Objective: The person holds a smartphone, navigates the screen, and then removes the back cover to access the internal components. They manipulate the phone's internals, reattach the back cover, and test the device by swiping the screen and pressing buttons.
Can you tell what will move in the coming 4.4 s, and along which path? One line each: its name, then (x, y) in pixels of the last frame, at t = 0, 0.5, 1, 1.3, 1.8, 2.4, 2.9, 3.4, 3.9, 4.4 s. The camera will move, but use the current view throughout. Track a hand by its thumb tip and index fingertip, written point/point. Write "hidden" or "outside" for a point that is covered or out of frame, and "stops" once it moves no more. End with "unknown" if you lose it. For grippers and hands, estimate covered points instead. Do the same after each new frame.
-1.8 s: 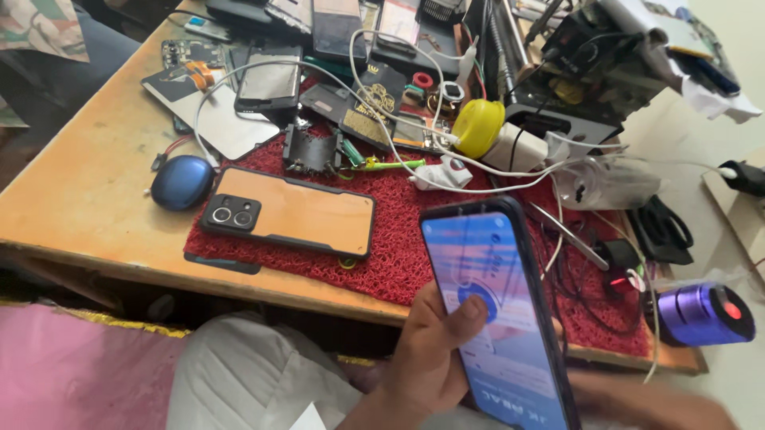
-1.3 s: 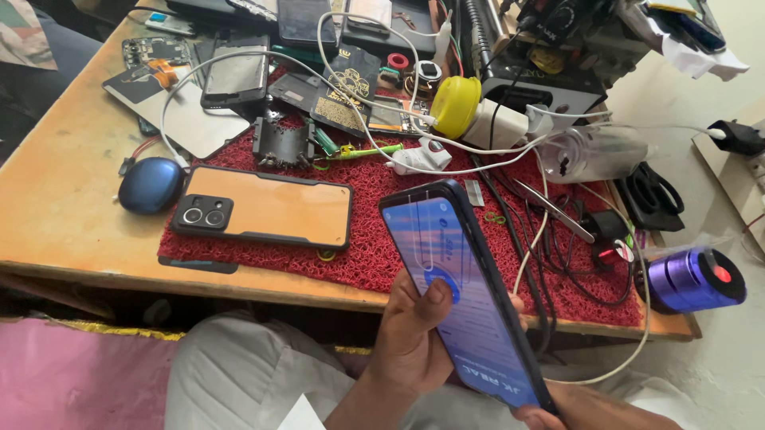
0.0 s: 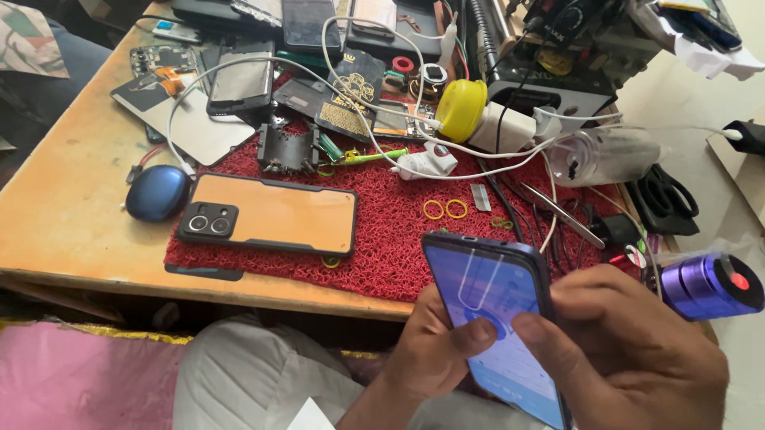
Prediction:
dark blue smartphone: (500, 325) (550, 333) (694, 395) (698, 409) (645, 411) (628, 412) (509, 268) (481, 296) stops
left hand: (484, 328)/(504, 305) (536, 369)/(542, 342) outside/(583, 384) outside/(606, 398) outside/(592, 397) outside/(573, 390) (495, 283)/(495, 256) (474, 311)/(473, 282) (477, 313)/(469, 291) (476, 313)/(471, 291)
right hand: (527, 321)/(546, 307) (609, 329)/(585, 292) outside outside outside/(723, 365) (737, 394)/(695, 391) (531, 273)/(530, 244) (494, 310)/(492, 273) (502, 312)/(494, 277) (497, 305)/(493, 275)

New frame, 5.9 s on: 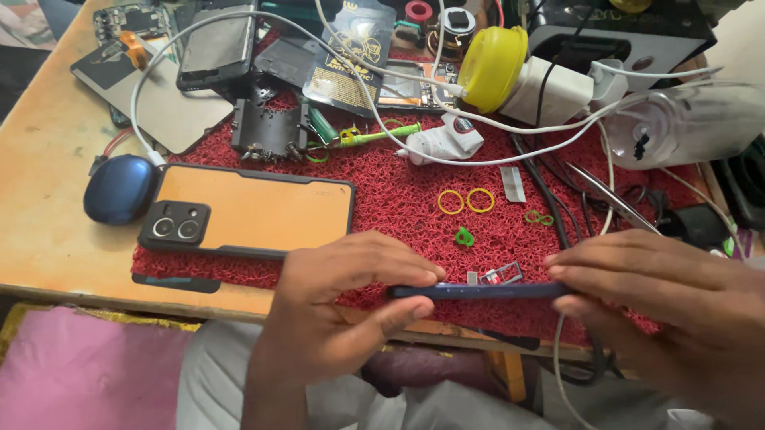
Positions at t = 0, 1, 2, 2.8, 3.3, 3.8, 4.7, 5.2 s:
dark blue smartphone: (484, 291) (501, 283) (616, 413) outside outside (567, 414) (488, 256) (488, 270)
left hand: (426, 306)/(428, 276) (451, 297)/(447, 265) outside/(615, 387) outside outside outside/(592, 399) (428, 246)/(428, 209) (439, 266)/(443, 237)
right hand: (568, 305)/(566, 265) (598, 307)/(594, 273) outside/(683, 373) outside/(676, 418) outside/(710, 397) outside/(659, 384) (592, 278)/(597, 254) (586, 305)/(591, 272)

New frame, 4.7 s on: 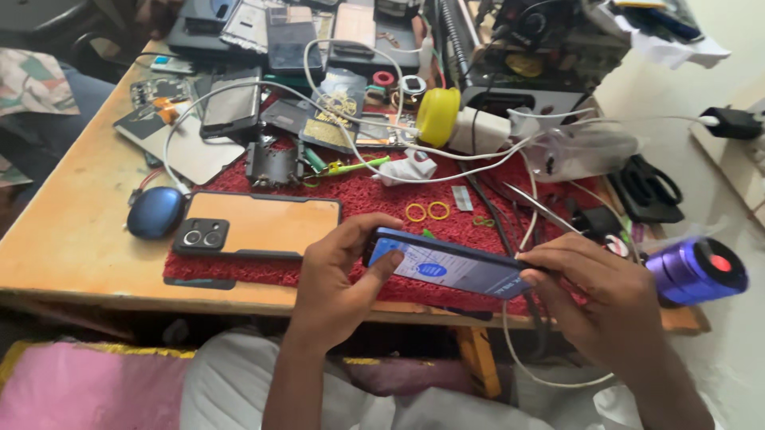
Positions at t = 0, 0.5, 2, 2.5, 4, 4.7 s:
dark blue smartphone: (448, 265) (449, 277) (441, 270) (505, 278) (528, 374) (501, 327)
left hand: (400, 261)/(398, 231) (410, 276)/(411, 251) (426, 272)/(427, 254) (428, 277)/(431, 250) (518, 348)/(520, 331) (396, 237)/(412, 239)
right hand: (528, 275)/(529, 256) (528, 299)/(527, 271) (458, 275)/(460, 238) (574, 304)/(578, 271) (564, 362)/(561, 318) (574, 408)/(578, 384)

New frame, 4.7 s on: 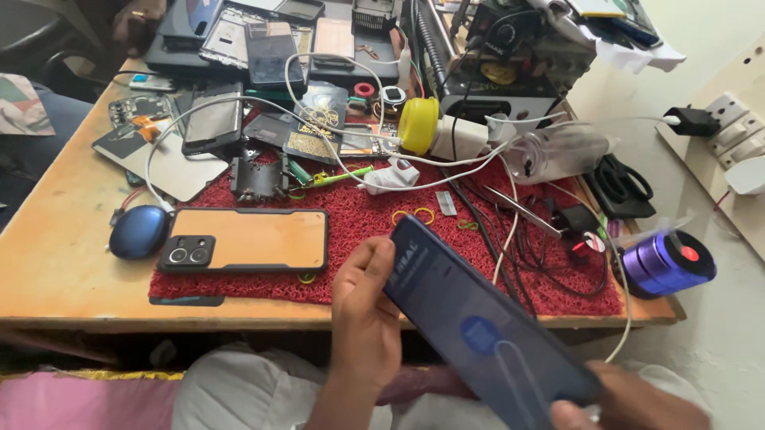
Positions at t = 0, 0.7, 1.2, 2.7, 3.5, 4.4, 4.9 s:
dark blue smartphone: (488, 328) (446, 287) (435, 274) (432, 286) (415, 260) outside outside
left hand: (380, 245)/(396, 247) (411, 272)/(404, 259) (404, 281)/(384, 251) (390, 168)/(395, 202) (337, 161)/(367, 200) outside outside
right hand: (563, 404)/(566, 379) (539, 307)/(534, 270) (509, 297)/(509, 264) (460, 294)/(468, 275) (437, 262)/(444, 244) outside outside

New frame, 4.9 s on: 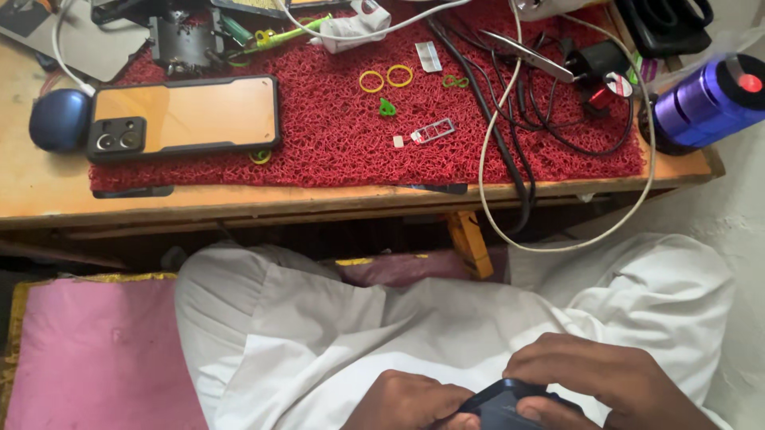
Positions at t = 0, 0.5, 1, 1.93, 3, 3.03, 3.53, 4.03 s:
dark blue smartphone: (508, 408) (497, 421) (502, 418) outside (491, 326) (492, 332) (504, 342) (428, 307)
left hand: (476, 424)/(469, 403) outside/(461, 413) (458, 428)/(466, 416) outside (463, 335)/(453, 344) (467, 342)/(456, 352) (451, 339)/(461, 342) (310, 303)/(400, 257)
right hand: (529, 412)/(517, 381) (532, 425)/(523, 403) (562, 407)/(551, 398) outside/(464, 420) (526, 323)/(514, 321) (529, 329)/(517, 326) (558, 318)/(546, 308) (489, 311)/(465, 303)

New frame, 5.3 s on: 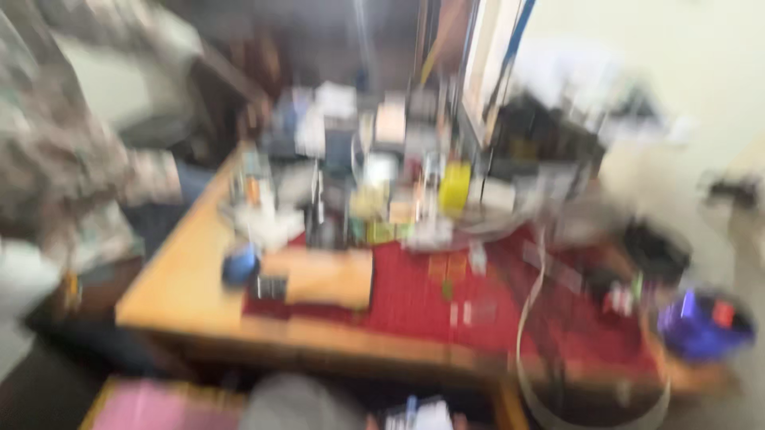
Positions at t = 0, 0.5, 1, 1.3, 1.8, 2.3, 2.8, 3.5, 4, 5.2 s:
dark blue smartphone: (418, 417) (439, 372) (463, 320) (459, 319) (456, 337) (457, 348) (440, 348) (436, 361) (437, 364) (454, 422)

